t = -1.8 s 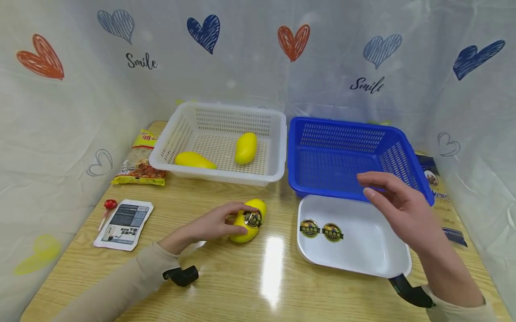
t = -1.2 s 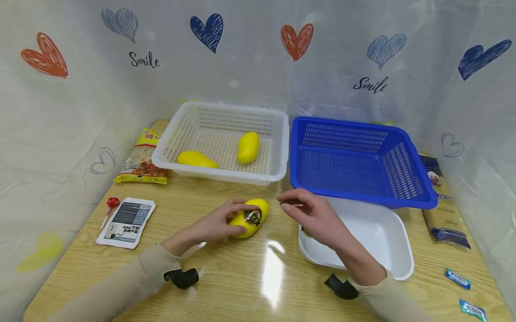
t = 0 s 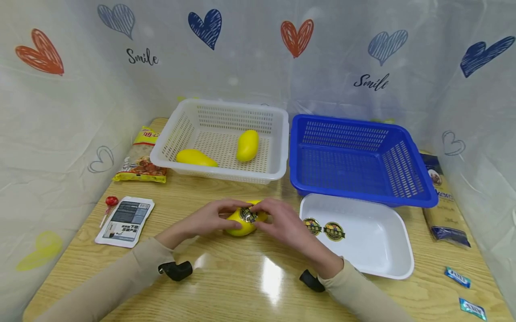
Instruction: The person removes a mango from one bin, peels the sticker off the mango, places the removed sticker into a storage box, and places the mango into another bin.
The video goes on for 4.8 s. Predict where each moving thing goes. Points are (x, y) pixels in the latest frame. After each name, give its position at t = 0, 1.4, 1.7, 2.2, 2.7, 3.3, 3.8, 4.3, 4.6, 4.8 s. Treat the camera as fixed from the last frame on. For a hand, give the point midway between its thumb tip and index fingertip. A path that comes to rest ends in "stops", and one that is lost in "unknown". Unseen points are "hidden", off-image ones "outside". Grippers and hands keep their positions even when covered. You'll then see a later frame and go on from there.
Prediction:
round black and gold sticker: (248, 214) (250, 212) (252, 214) (253, 216) (254, 217) (282, 195) (326, 198) (350, 210) (354, 205) (355, 202)
left hand: (244, 216) (250, 215) (254, 216) stops
right hand: (250, 218) (255, 215) (256, 213) (255, 215) (255, 215) (282, 194) (326, 196) (351, 209) (355, 206) (357, 203)

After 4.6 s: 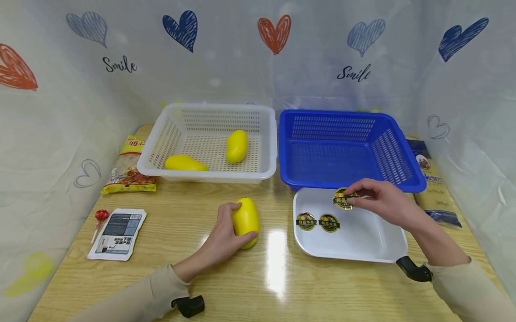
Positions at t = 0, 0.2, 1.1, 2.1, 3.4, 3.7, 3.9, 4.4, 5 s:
round black and gold sticker: (344, 199) (345, 195) (354, 214) (352, 223) stops
right hand: (345, 199) (347, 196) (353, 212) (351, 226) (354, 227) (353, 228) (354, 227) (337, 215) (287, 218)

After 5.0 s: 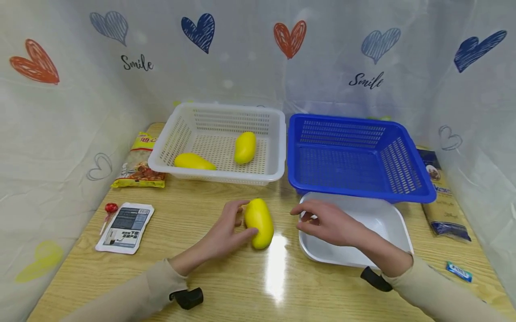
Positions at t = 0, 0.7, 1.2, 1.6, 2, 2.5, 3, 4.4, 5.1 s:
yellow mango: (259, 224) (259, 223) (259, 223) (259, 223) (258, 223) (255, 224) (252, 221) (254, 214) (262, 154)
left hand: (251, 216) (219, 181) (166, 149) (153, 151) stops
right hand: (294, 221) (276, 213) (266, 214) (256, 205) (251, 202) (246, 214) (242, 213) (247, 206) (257, 144)

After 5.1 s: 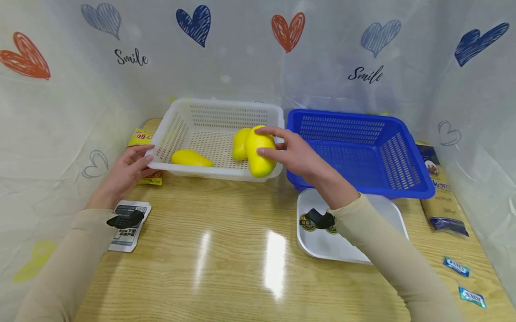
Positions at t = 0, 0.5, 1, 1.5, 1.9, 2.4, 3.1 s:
yellow mango: (260, 151) (256, 120) (251, 122) (253, 132) (252, 133) (254, 138) (245, 146)
yellow mango: (241, 144) (241, 144) (241, 144) (241, 144) (238, 146) (237, 147) (224, 150)
right hand: (255, 141) (250, 107) (244, 112) (245, 121) (248, 121) (246, 124) (238, 136)

